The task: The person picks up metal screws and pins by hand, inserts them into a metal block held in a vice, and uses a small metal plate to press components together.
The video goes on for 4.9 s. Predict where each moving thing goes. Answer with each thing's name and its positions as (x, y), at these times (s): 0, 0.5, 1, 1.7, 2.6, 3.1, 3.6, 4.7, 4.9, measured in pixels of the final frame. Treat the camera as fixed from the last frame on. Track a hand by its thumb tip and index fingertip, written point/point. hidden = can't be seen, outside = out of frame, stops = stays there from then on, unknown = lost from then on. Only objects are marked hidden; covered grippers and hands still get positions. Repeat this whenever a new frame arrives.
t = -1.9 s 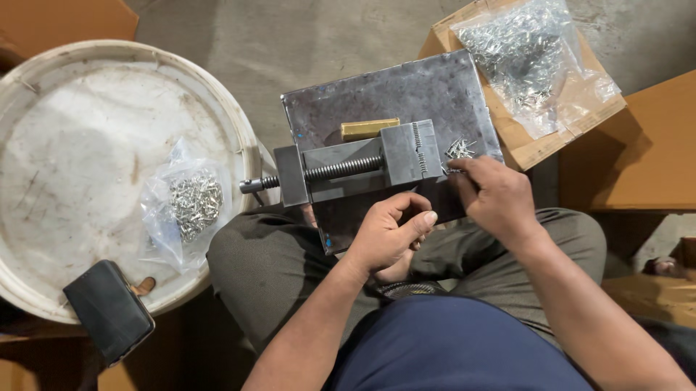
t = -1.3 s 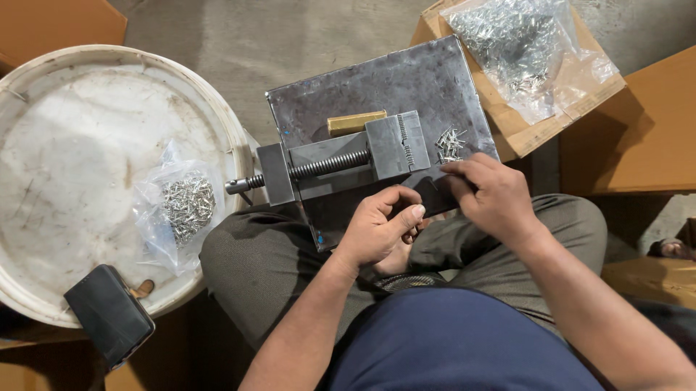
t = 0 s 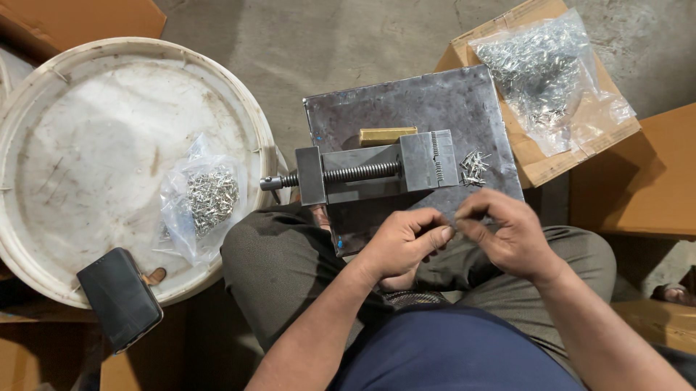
small metal pin: (455, 224) (429, 186) hidden hidden hidden hidden hidden hidden hidden
small metal pin: hidden hidden hidden (457, 201) (425, 231) (423, 235) (422, 232) (412, 194) (406, 194)
left hand: (450, 234)/(450, 236) (442, 237)/(440, 231) (425, 238)/(425, 227) (435, 242)/(436, 236) (421, 236)/(427, 238) (414, 231)/(423, 238) (413, 230)/(419, 237) (404, 226)/(408, 237) (400, 224)/(404, 237)
right hand: (456, 223)/(460, 215) (438, 191)/(441, 184) (454, 170)/(457, 163) (458, 199)/(463, 193) (421, 232)/(426, 215) (418, 230)/(418, 221) (423, 216)/(416, 221) (418, 200)/(424, 194) (412, 199)/(416, 195)

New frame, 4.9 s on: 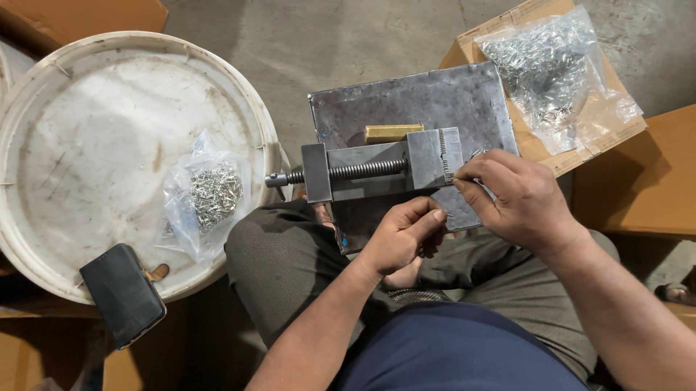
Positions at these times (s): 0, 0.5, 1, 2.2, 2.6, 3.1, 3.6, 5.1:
small metal pin: hidden hidden hidden hidden hidden (476, 186) (480, 188) (455, 227)
left hand: (438, 211)/(442, 225) (438, 212)/(444, 224) (439, 216)/(444, 228) (443, 226)/(448, 194) (449, 234)/(453, 193) (459, 239)/(464, 210) (462, 237)/(464, 216) (455, 234)/(450, 246)
right hand: (459, 183)/(463, 178) (459, 184)/(461, 173) (453, 225)/(456, 213) (461, 175)/(464, 164) (487, 181)/(489, 171) (476, 189)/(475, 177) (476, 183)/(480, 174) (458, 230)/(459, 220)

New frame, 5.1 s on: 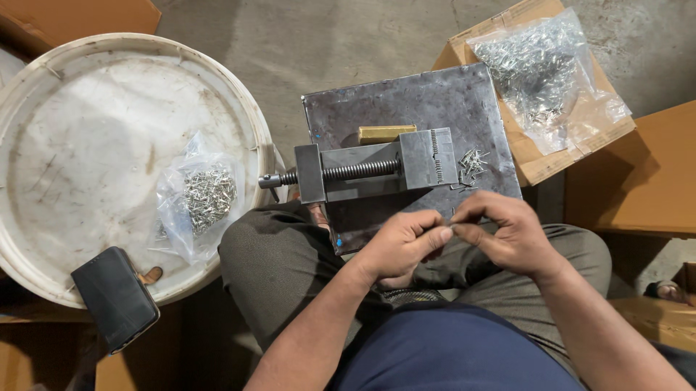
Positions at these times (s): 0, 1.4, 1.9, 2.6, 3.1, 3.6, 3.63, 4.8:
small metal pin: (450, 225) (438, 178) (440, 178) (438, 176) (433, 177) hidden hidden hidden
left hand: (450, 232)/(445, 244) (447, 230)/(443, 226) (449, 229)/(441, 226) (448, 230)/(443, 226) (447, 228)/(442, 226) (441, 226)/(445, 197) (440, 225)/(444, 201) (443, 223)/(445, 235)
right hand: (453, 229)/(453, 219) (447, 179)/(449, 173) (448, 181)/(451, 174) (445, 177)/(447, 170) (442, 187)/(440, 179) (474, 181)/(475, 171) (474, 186)/(474, 176) (451, 219)/(449, 211)

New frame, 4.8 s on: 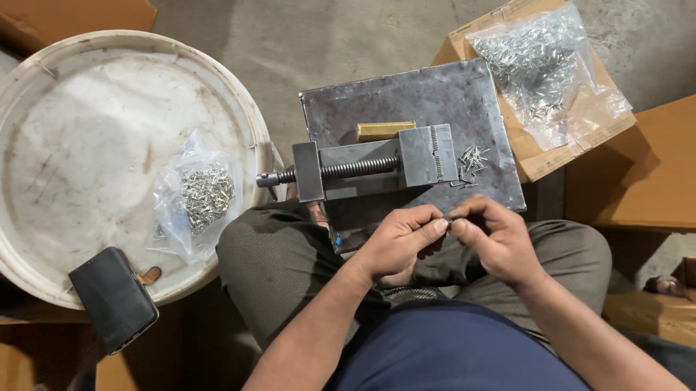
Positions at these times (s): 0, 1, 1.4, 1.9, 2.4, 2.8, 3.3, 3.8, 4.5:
steel vice with screw handle: (368, 167) (368, 167) (368, 167) (368, 167) (383, 166) (385, 161) (386, 155) (402, 150) (385, 130)
brass hexagonal bar: (386, 130) (386, 130) (386, 130) (386, 130) (386, 130) (386, 130) (386, 130) (386, 130) (389, 102)
small metal pin: (449, 222) (436, 173) hidden hidden hidden hidden hidden hidden hidden
left hand: (442, 225)/(445, 237) (446, 228)/(448, 198) (451, 238)/(451, 188) (371, 216)/(369, 200) (398, 121)/(395, 120) (420, 189)/(399, 172) (411, 100)/(384, 111) (362, 92)/(357, 120) (341, 56)/(321, 71)
right hand: (451, 220)/(448, 213) (444, 177)/(444, 168) (473, 175)/(479, 165) (568, 183)/(559, 172) (623, 202)/(615, 191) (624, 192)/(617, 182) (613, 187)/(610, 163) (480, 142)/(480, 44) (421, 59)/(404, 33)

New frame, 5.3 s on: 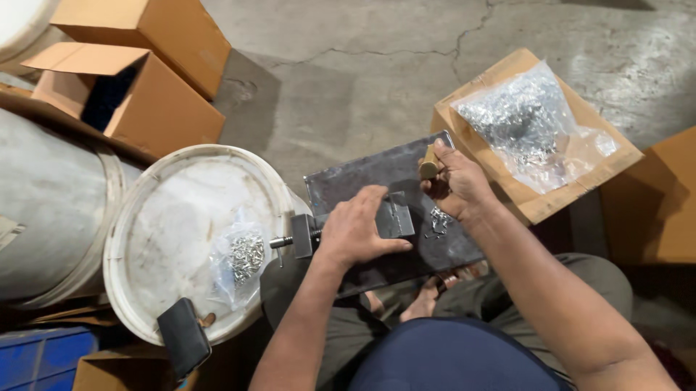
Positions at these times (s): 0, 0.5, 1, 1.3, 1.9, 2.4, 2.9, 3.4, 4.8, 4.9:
steel vice with screw handle: (348, 228) (361, 224) (361, 223) (360, 224) (358, 223) (357, 224) (354, 223) (353, 224) (361, 223) (361, 223)
brass hexagonal bar: (431, 162) (425, 175) (427, 177) (431, 185) (425, 202) (427, 217) (417, 228) (426, 218) (461, 228) (460, 229)
left hand: (405, 247)/(383, 187) (396, 238)/(383, 193) (393, 235)/(380, 193) (391, 234)/(384, 193) (391, 238)/(387, 192) (392, 241)/(387, 189) (392, 245)/(387, 190) (394, 246)/(387, 192) (392, 193)/(390, 157) (389, 194)/(384, 158)
right hand: (434, 128)/(426, 139) (405, 176)/(408, 148) (394, 178)/(394, 154) (397, 186)/(394, 163) (405, 205)/(397, 184) (409, 223)/(400, 206) (412, 235)/(399, 218) (418, 226)/(411, 207) (483, 222)/(481, 191) (480, 223)/(479, 195)

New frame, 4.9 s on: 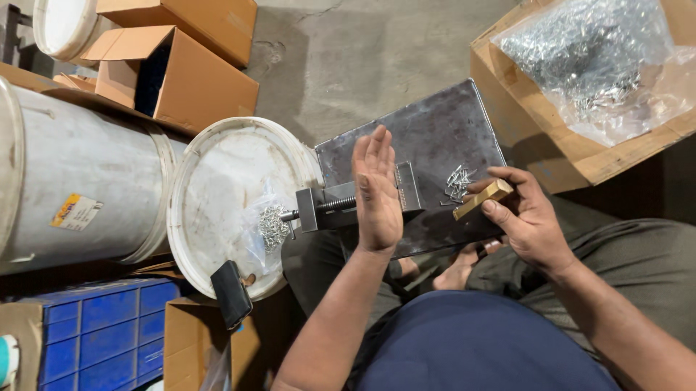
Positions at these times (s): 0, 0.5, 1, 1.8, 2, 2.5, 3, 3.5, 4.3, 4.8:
steel vice with screw handle: (352, 202) (352, 202) (362, 181) (346, 184) (349, 181) (349, 186) (355, 191) (342, 196) (354, 190) (361, 189)
brass hexagonal bar: (482, 199) (380, 160) (337, 127) (351, 161) stops
bunch of small metal pins: (384, 185) (384, 185) (384, 185) (384, 185) (384, 185) (384, 185) (384, 185) (384, 185) (392, 221) (395, 227)
left hand: (362, 177)/(368, 132) (328, 207)/(310, 162) (290, 202)/(282, 187) (224, 188)/(239, 171) (230, 185)/(256, 170) (286, 161)/(293, 164) (269, 204)/(282, 199) (282, 239)/(280, 237) (399, 205)/(430, 210) (407, 210)/(424, 207)
right hand: (484, 201)/(486, 167) (380, 172)/(375, 139) (336, 140)/(324, 117) (334, 193)/(338, 158) (336, 193)/(339, 159) (333, 189)/(334, 147) (431, 191)/(448, 136) (405, 220)/(403, 148) (406, 239)/(391, 175) (425, 260)/(425, 192)

